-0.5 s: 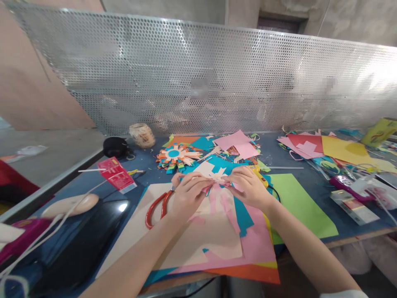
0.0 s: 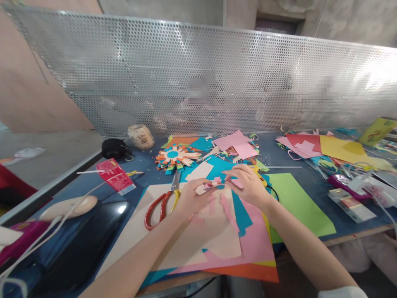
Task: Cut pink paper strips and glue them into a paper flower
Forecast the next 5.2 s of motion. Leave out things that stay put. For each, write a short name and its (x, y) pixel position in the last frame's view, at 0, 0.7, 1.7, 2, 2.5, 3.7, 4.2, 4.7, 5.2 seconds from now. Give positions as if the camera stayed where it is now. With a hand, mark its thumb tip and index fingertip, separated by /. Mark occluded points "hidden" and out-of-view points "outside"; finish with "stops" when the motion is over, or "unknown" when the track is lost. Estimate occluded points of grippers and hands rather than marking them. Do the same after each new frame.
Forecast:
cream and pink paper flower with blue center: (218, 185) (220, 187) (216, 179) (215, 180) (215, 181) (208, 171) stops
left hand: (216, 187)/(214, 186) (219, 186)/(212, 186) (206, 185)/(211, 186) (207, 187)/(210, 187) (207, 188)/(211, 188) (206, 176)/(202, 175) stops
right hand: (227, 182)/(223, 176) (228, 177)/(228, 165) (227, 189)/(220, 181) (226, 190)/(220, 181) (228, 188)/(219, 183) (240, 167)/(239, 157) (237, 167)/(240, 157) (240, 165)/(243, 157) (238, 165)/(244, 156)

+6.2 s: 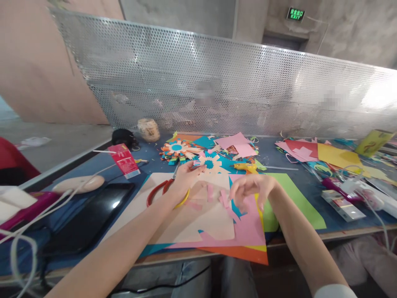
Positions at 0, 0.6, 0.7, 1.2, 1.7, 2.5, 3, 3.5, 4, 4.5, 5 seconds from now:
cream and pink paper flower with blue center: (209, 164) (215, 171) (217, 173) (217, 170) (217, 172) (221, 174) (223, 176) (217, 169) (207, 164) (196, 173) (199, 174)
left hand: (207, 166)/(204, 166) (211, 173)/(208, 170) (214, 175)/(211, 173) (210, 177)/(215, 177) (211, 177)/(215, 177) (218, 175)/(213, 174) (220, 177)/(215, 175) (214, 172)/(209, 170) (204, 163)/(201, 165) (195, 168)/(190, 157) (225, 201)/(228, 194)
right hand: (265, 214)/(233, 204) (227, 168)/(228, 155) (225, 170)/(225, 156) (228, 174)/(221, 172) (228, 174)/(223, 174) (227, 166)/(227, 158) (227, 165)/(227, 165) (232, 161)/(230, 161) (226, 186)/(221, 186) (243, 174)/(253, 174) (246, 168)/(252, 169)

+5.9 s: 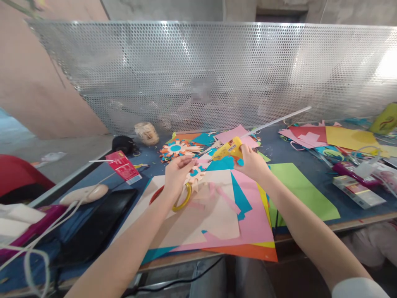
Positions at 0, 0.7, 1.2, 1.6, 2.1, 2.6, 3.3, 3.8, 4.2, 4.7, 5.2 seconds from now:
cream and pink paper flower with blue center: (194, 173) (194, 173) (194, 173) (194, 173) (194, 173) (194, 173) (193, 173) (196, 172) (198, 171) (199, 165) (202, 166)
yellow hot glue gun: (230, 149) (229, 149) (229, 148) (239, 150) (250, 153) (257, 160) stops
short pink paper strip: (200, 161) (200, 161) (200, 161) (202, 160) (205, 160) (219, 173) (227, 167) (226, 166) (228, 161) (229, 159) (226, 169)
left hand: (198, 160)/(194, 157) (197, 161)/(192, 159) (197, 160)/(193, 158) (198, 160)/(194, 156) (203, 162)/(201, 159) (212, 171)/(215, 169) (194, 168)/(189, 168) unknown
right hand: (236, 160)/(239, 152) (235, 158)/(238, 153) (236, 158)/(238, 153) (240, 159)/(244, 155) (249, 158)/(254, 158) (222, 168)/(223, 170) (225, 164)/(228, 167) (226, 164)/(229, 165) (229, 161)/(232, 162) (229, 155)/(233, 158) (225, 165)/(228, 167)

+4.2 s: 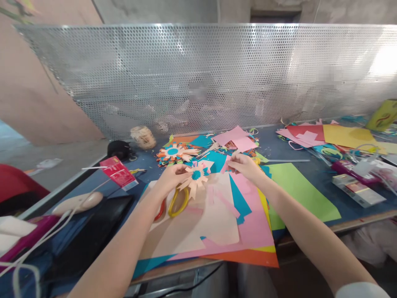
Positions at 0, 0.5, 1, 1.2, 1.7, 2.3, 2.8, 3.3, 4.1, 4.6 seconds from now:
cream and pink paper flower with blue center: (196, 175) (197, 169) (199, 170) (196, 168) (191, 163) (197, 171) (204, 174) (208, 176) stops
short pink paper strip: (226, 164) (227, 161) (224, 172) (223, 173) (221, 175) (223, 163) (223, 162) (225, 160) (220, 166) (218, 167)
left hand: (195, 174)/(191, 173) (193, 165)/(188, 164) (199, 170)/(190, 170) (197, 167)/(187, 169) (195, 165)/(184, 169) (201, 172)/(192, 172) (205, 175)/(194, 175) (210, 178)/(204, 169) (210, 178)/(202, 160) (209, 178)/(201, 161)
right hand: (228, 163)/(231, 165) (227, 157)/(231, 160) (223, 168)/(226, 169) (222, 171)/(224, 171) (218, 178)/(221, 177) (221, 165)/(226, 162) (223, 163)/(226, 164) (227, 159)/(229, 160) (222, 164)/(223, 164) (221, 167)/(218, 169)

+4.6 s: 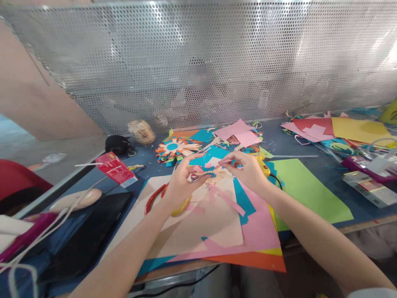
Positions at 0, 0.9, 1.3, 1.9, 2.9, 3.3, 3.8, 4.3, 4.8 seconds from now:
short pink paper strip: (220, 164) (219, 165) (219, 165) (211, 183) (220, 164) (221, 162) (222, 160) stops
left hand: (211, 175)/(201, 156) (211, 175)/(204, 157) (211, 175)/(205, 157) (203, 180)/(208, 174) (209, 175)/(203, 163) (200, 178)/(206, 171) (204, 178)/(208, 172) (210, 172)/(198, 156) (212, 173)/(201, 156)
right hand: (223, 163)/(220, 166) (218, 169)/(219, 169) (219, 170)/(220, 169) (221, 178)/(212, 178) (219, 171)/(217, 162) (219, 177)/(215, 171) (219, 179)/(212, 173) (224, 163)/(224, 151) (227, 160)/(227, 151)

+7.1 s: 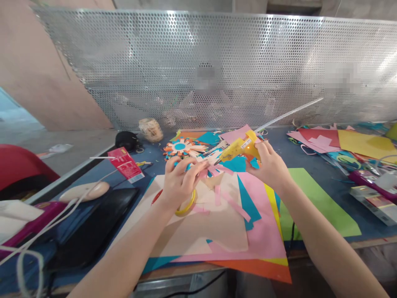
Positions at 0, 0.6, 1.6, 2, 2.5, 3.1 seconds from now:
cream and pink paper flower with blue center: (209, 165) (209, 162) (206, 161) (208, 162) (209, 166) (214, 171)
yellow hot glue gun: (242, 147) (241, 147) (241, 148) (248, 155) (255, 164) (272, 167)
left hand: (200, 169)/(208, 165) (199, 168)/(207, 162) (197, 167)/(204, 162) (198, 168)/(207, 164) (208, 168)/(198, 153) (210, 173)/(210, 165)
right hand: (249, 160)/(252, 151) (251, 157)/(250, 153) (252, 159)/(249, 152) (251, 165)/(254, 159) (257, 159)/(259, 156) (233, 174)/(223, 161)

